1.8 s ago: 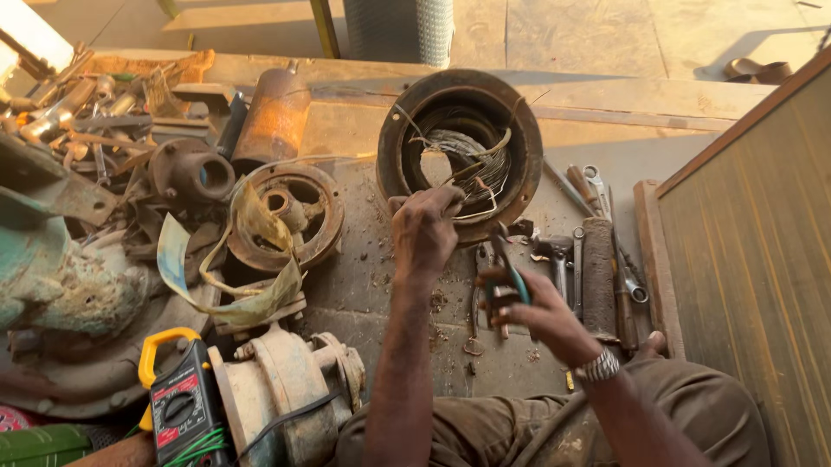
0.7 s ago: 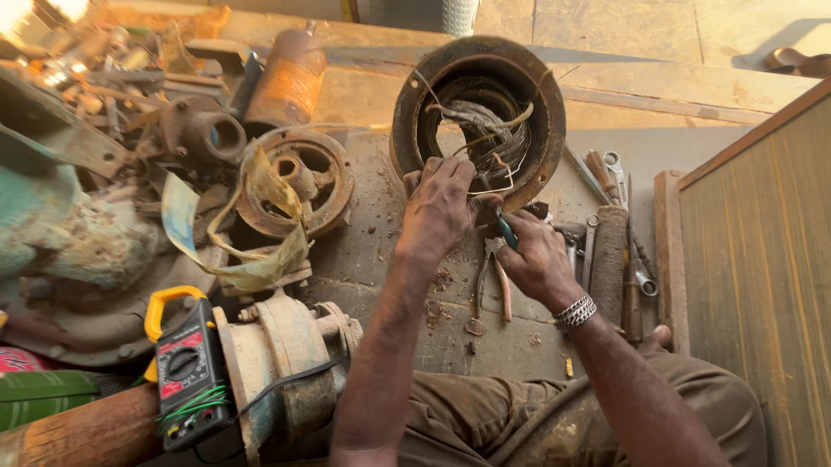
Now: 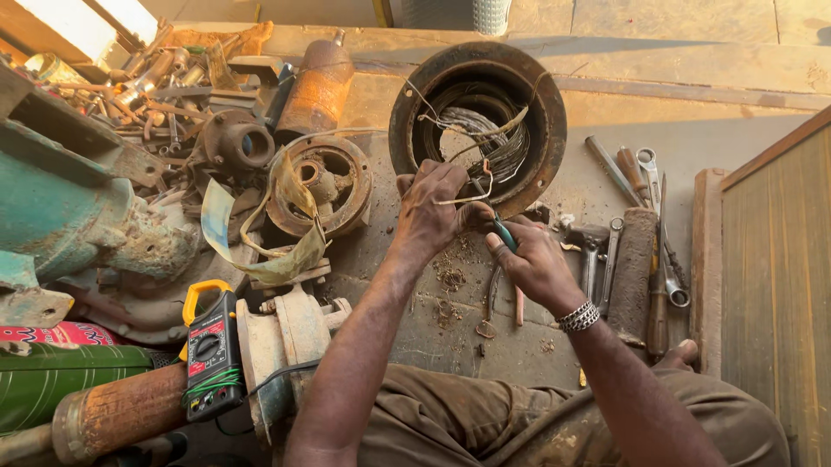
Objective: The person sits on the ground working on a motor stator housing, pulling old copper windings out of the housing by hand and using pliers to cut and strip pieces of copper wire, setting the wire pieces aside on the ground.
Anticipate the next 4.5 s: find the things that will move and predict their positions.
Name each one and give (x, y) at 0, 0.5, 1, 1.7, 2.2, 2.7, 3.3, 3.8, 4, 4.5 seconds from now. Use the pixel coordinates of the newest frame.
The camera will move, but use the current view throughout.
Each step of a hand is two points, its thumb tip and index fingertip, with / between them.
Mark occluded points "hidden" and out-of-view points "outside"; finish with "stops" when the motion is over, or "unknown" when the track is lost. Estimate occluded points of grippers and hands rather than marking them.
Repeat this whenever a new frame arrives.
teal-handled cutting pliers: (499, 228) (495, 215) (494, 222) (476, 212) (443, 241) (457, 215) (469, 222) (476, 218) (467, 230) (468, 223)
round rusty stator housing with windings: (478, 132) (481, 130) (482, 125) (455, 127) (434, 138) (436, 133) (434, 135) (450, 131) (451, 133) (444, 132)
left hand: (496, 217)/(461, 191) (496, 197)/(465, 186) (498, 203)/(465, 185) (480, 220)/(442, 184) (443, 196)/(427, 193) (427, 183)/(431, 178) (457, 220)/(428, 193) (470, 176)/(440, 191) (455, 189)/(441, 188) (429, 183)/(430, 181)
right hand: (487, 239)/(495, 243) (491, 234)/(485, 229) (488, 230)/(477, 220) (477, 252)/(463, 224) (428, 282)/(426, 243) (458, 261)/(441, 229) (481, 251)/(461, 223) (457, 232)/(454, 220) (449, 249)/(448, 229) (472, 274)/(455, 227)

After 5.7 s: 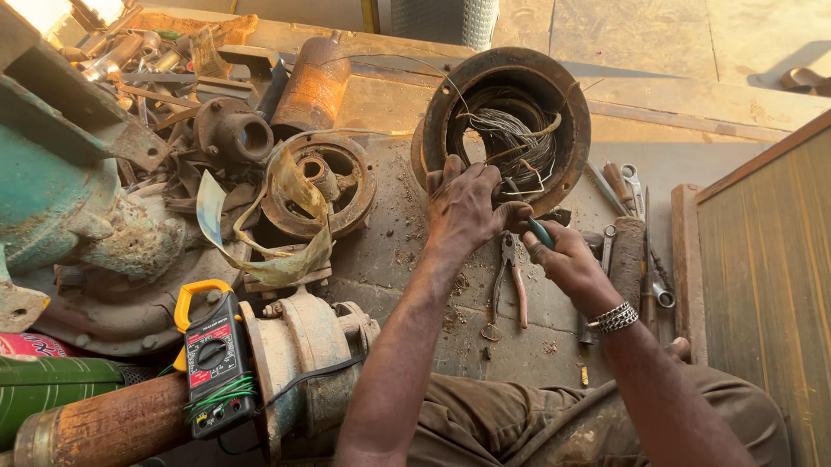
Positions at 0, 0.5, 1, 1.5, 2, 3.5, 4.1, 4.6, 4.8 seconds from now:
teal-handled cutting pliers: (535, 230) (534, 226) (541, 220) (531, 214) (535, 218) (541, 227) (550, 228) (618, 220) (625, 214)
round rusty stator housing with windings: (504, 137) (514, 135) (515, 132) (506, 132) (509, 132) (513, 134) (519, 135) stops
left hand: (535, 216)/(491, 197) (545, 174)/(504, 191) (506, 184)/(507, 180) (504, 180)/(498, 184) (533, 199)/(498, 189) (536, 206)/(502, 193) (528, 193)/(515, 185) (525, 185)/(531, 167) (530, 187)/(535, 175)
right hand: (523, 237)/(524, 246) (522, 237)/(507, 237) (543, 255)/(529, 226) (541, 249)/(529, 229) (528, 234)/(521, 233) (532, 238)/(529, 249) (539, 255)/(527, 234) (614, 264)/(589, 219) (627, 269)/(598, 220)

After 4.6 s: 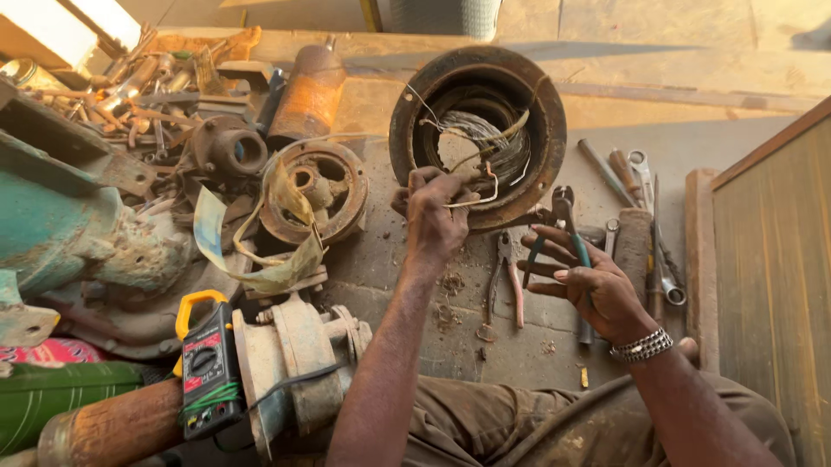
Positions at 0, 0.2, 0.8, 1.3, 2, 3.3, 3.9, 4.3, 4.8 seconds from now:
teal-handled cutting pliers: (566, 228) (575, 222) (521, 233) (508, 250) (510, 227) (586, 174) (616, 165) (589, 177) (581, 178)
left hand: (474, 194)/(477, 176) (480, 196)/(482, 183) (493, 195)/(486, 180) (444, 188)/(435, 189) (470, 185)/(467, 177) (557, 143)/(560, 120) (565, 138)/(565, 142) (572, 141)/(561, 140) (566, 148)/(553, 133)
right hand: (560, 277)/(540, 227) (576, 280)/(549, 228) (534, 285)/(499, 237) (527, 285)/(495, 252) (509, 265)/(496, 231) (608, 220)/(582, 201) (621, 220)/(602, 173) (606, 222)/(601, 175) (597, 219)/(593, 180)

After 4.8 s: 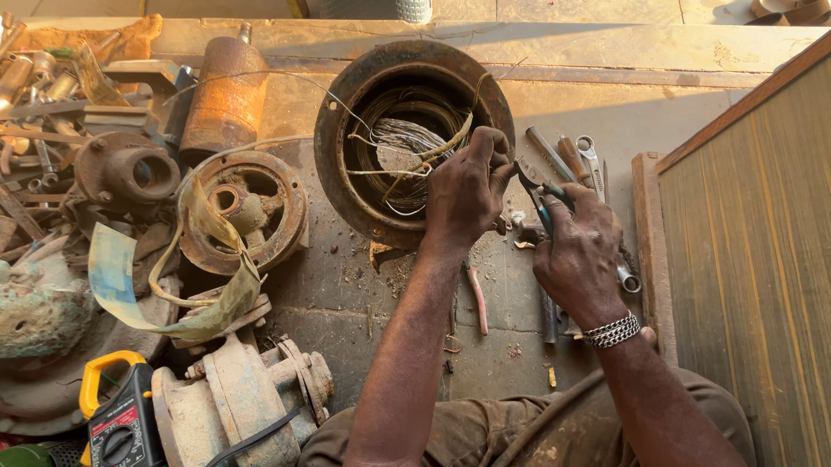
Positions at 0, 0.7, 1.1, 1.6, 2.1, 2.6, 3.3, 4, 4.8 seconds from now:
teal-handled cutting pliers: (535, 195) (521, 127) (523, 198) (530, 131) (538, 192) (584, 177) (546, 196) stops
left hand: (517, 166)/(502, 151) (494, 152)/(483, 139) (500, 158)/(492, 149) (503, 148)/(493, 137) (532, 176)/(515, 137) (542, 169)/(509, 136) (517, 158)/(511, 140) (554, 184)/(518, 140) (525, 175)/(508, 138)
right hand: (555, 239)/(548, 197) (535, 101)/(514, 107) (537, 249)/(540, 215) (535, 130)/(530, 119) (528, 211)/(523, 187) (568, 199)/(553, 171) (537, 224)/(526, 190) (542, 213)/(530, 196) (540, 223)/(532, 194)

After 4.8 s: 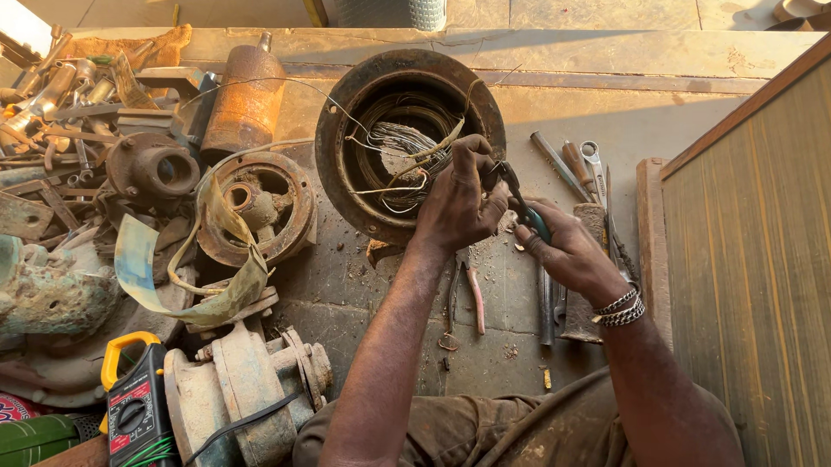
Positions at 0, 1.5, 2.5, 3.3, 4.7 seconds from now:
teal-handled cutting pliers: (519, 202) (528, 200) (552, 188) (520, 203) (522, 199)
left hand: (501, 184)/(482, 149) (488, 168)/(475, 153) (518, 173)/(484, 152) (486, 169)/(479, 150) (489, 171)/(481, 153)
right hand: (516, 231)/(512, 203) (519, 227)/(511, 199) (534, 208)/(517, 195) (512, 230)/(498, 209) (523, 225)/(499, 217)

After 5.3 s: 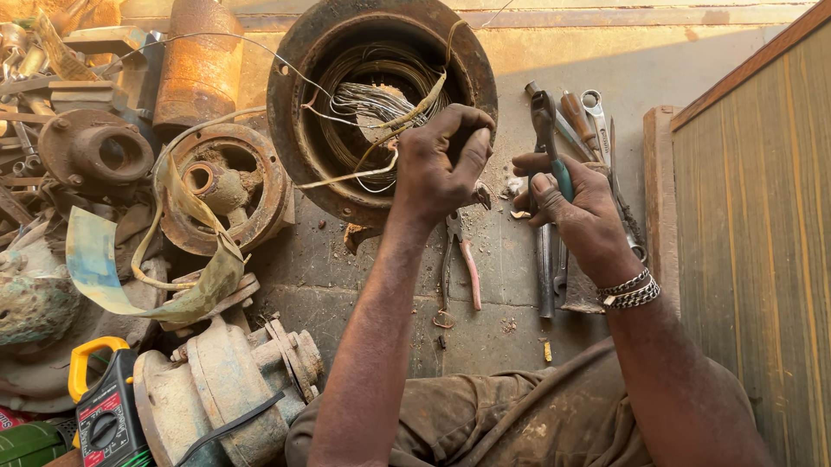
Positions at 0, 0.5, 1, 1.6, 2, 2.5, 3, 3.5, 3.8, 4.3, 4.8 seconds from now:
teal-handled cutting pliers: (548, 145) (544, 150) (534, 153) (541, 149) (516, 159) (508, 165) stops
left hand: (480, 132)/(488, 131) (475, 135)/(485, 135) (468, 146)/(484, 143) (402, 193)/(393, 179) (365, 174)/(368, 170) (340, 163)/(342, 151) (340, 167)/(344, 160) (340, 166)/(342, 158) (338, 165)/(341, 160) (341, 173)/(344, 166) (338, 174)/(333, 146)
right hand: (535, 178)/(518, 164) (531, 179)/(515, 170) (522, 186)/(508, 175) (524, 180)/(513, 170) (503, 188)/(496, 177) (489, 192)/(487, 176) (486, 191)/(485, 177) (487, 190)/(484, 176) (485, 191)/(483, 177) (486, 192)/(484, 179) (493, 192)/(489, 178)

